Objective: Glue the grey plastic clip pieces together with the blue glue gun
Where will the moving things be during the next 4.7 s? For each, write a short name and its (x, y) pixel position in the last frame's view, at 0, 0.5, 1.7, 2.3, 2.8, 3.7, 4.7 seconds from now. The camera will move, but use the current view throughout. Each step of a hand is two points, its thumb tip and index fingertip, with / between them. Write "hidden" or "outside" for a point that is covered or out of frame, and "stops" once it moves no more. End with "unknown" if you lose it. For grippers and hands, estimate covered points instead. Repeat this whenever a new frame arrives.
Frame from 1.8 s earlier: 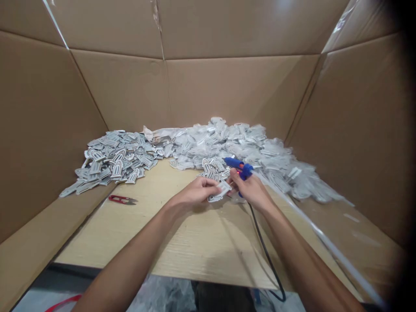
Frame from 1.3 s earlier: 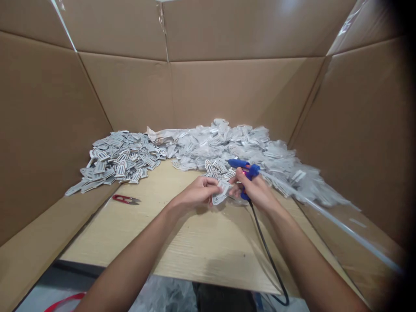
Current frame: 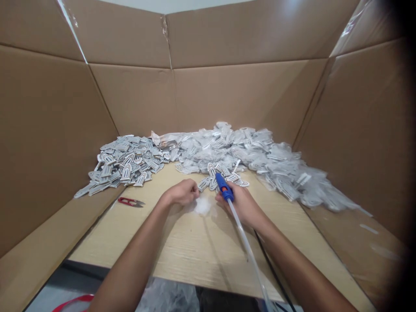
blue glue gun: (224, 186) (230, 182) (243, 175) (243, 177) (255, 171) (238, 182) (235, 189)
grey plastic clip pieces: hidden hidden (219, 182) (220, 179) (206, 175) (212, 173) (213, 175)
left hand: (196, 198)/(197, 198) (218, 187)/(213, 187) (226, 187)/(221, 180) (231, 183)/(226, 173) (220, 174)/(210, 173) (221, 179)/(220, 181) (222, 181)/(222, 182)
right hand: (218, 196)/(220, 194) (220, 192)/(224, 191) (230, 181)/(233, 177) (229, 180)/(234, 179) (238, 168)/(241, 176) (225, 183)/(230, 195) (223, 192)/(227, 198)

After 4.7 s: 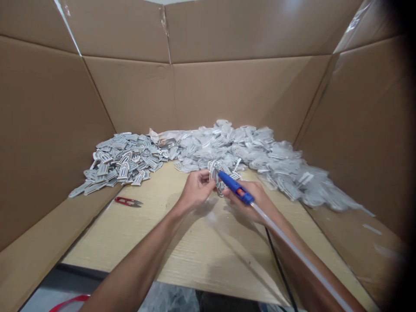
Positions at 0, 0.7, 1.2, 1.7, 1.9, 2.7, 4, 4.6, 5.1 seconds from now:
blue glue gun: (236, 188) (258, 170) (257, 171) (256, 171) (247, 177) (239, 179) (247, 172) stops
grey plastic clip pieces: (214, 174) (228, 190) (225, 186) (212, 177) (207, 175) (209, 173) (219, 189) (223, 193) (225, 193)
left hand: (222, 180)/(222, 182) (230, 193)/(227, 204) (229, 190)/(227, 195) (219, 176)/(211, 179) (214, 172)/(207, 176) (216, 175)/(211, 177) (224, 184)/(220, 191) (228, 191)/(224, 199) (227, 191)/(222, 201)
right hand: (224, 191)/(227, 198) (249, 164)/(234, 174) (247, 163)/(237, 178) (247, 167)/(238, 179) (239, 175)/(234, 187) (230, 179)/(233, 196) (235, 172)/(232, 179) (237, 169)/(235, 187) (239, 167)/(238, 186)

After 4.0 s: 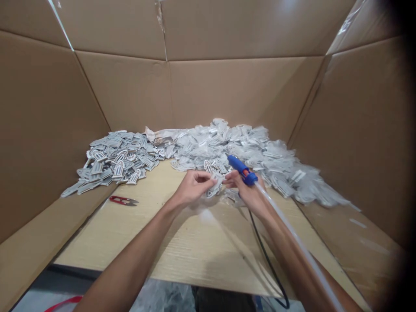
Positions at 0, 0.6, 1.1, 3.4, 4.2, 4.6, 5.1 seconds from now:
blue glue gun: (242, 170) (242, 171) (245, 170) (255, 170) (240, 173) stops
left hand: (220, 182)/(216, 188) (223, 188)/(220, 197) (223, 189)/(218, 198) (209, 187)/(217, 181) (221, 174)/(217, 177) (219, 181)/(217, 171) (228, 182)/(224, 181)
right hand: (230, 170)/(228, 177) (232, 167)/(230, 185) (234, 165)/(233, 184) (239, 179)/(244, 178) (226, 177)/(229, 179) (227, 178)/(231, 182) (226, 178)/(230, 183)

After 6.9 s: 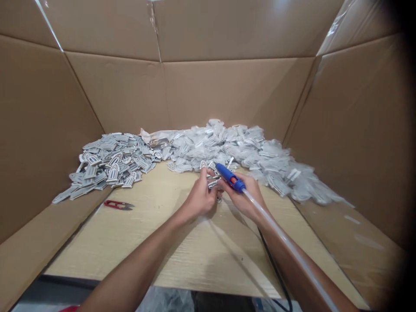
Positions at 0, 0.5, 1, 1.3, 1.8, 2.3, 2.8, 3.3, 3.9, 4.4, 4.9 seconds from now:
blue glue gun: (230, 178) (235, 175) (238, 173) (236, 176) (230, 180) (229, 179) (230, 179) (227, 185) (237, 173) (252, 167) (255, 167)
grey plastic clip pieces: (213, 179) (215, 180) (206, 173) (206, 176) (205, 174) (204, 174) (205, 175) (204, 174) (210, 178) (215, 181) (216, 184)
left hand: (224, 184)/(215, 177) (226, 182)/(216, 175) (212, 171)/(208, 174) (214, 174)/(211, 171) (217, 181)/(213, 173) (217, 183)/(214, 172) (216, 183)/(212, 173) (213, 181)/(210, 170) (220, 179)/(208, 174) (219, 181)/(212, 181) (223, 184)/(217, 187)
right hand: (221, 179)/(224, 183) (222, 178)/(229, 185) (226, 171)/(228, 182) (230, 171)/(226, 188) (222, 177)/(227, 197) (220, 177)/(230, 197) (219, 178)/(232, 197) (214, 187)/(223, 200) (225, 175)/(224, 181) (241, 162)/(233, 178) (247, 158)/(236, 171)

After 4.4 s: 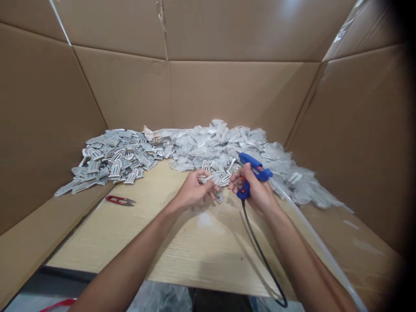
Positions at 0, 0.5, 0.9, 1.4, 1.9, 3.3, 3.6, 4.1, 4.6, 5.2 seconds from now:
blue glue gun: (254, 168) (257, 168) (248, 170) (245, 174) (236, 179) (241, 176) (243, 172) (239, 174) (247, 170) (234, 178)
grey plastic clip pieces: (216, 180) (218, 183) (221, 183) (204, 171) (207, 173) (210, 185) (221, 193) (218, 195) (202, 195) hidden
left hand: (221, 180)/(213, 180) (225, 184)/(219, 186) (225, 184)/(222, 184) (210, 171)/(206, 175) (212, 173)/(210, 174) (214, 181)/(214, 183) (227, 192)/(221, 199) (219, 195)/(216, 202) (200, 189)/(195, 194) (208, 180)/(210, 180)
right hand: (244, 162)/(235, 178) (250, 159)/(238, 172) (237, 164)/(231, 176) (237, 171)/(229, 185) (228, 178)/(226, 196) (228, 174)/(233, 186) (234, 164)/(228, 180) (227, 170)/(229, 189) (238, 165)/(237, 181) (221, 181)/(226, 190)

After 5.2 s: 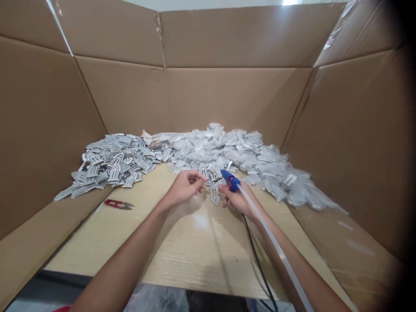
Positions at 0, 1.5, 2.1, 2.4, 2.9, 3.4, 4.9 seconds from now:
blue glue gun: (231, 180) (218, 190) (232, 178) (236, 176) (229, 181) stops
grey plastic clip pieces: (214, 196) (194, 179) (205, 180) (207, 183) (211, 188) (205, 186) (204, 183)
left hand: (205, 183)/(207, 182) (200, 185)/(196, 178) (221, 189)/(208, 178) (220, 191)/(210, 180) (226, 202)/(220, 184) (210, 176)/(210, 181) (206, 183)/(211, 180)
right hand: (218, 183)/(224, 193) (221, 203)/(220, 200) (215, 183)/(222, 186) (218, 179)/(226, 183) (217, 185)/(223, 186) (218, 181)/(224, 185) (219, 180)/(224, 187)

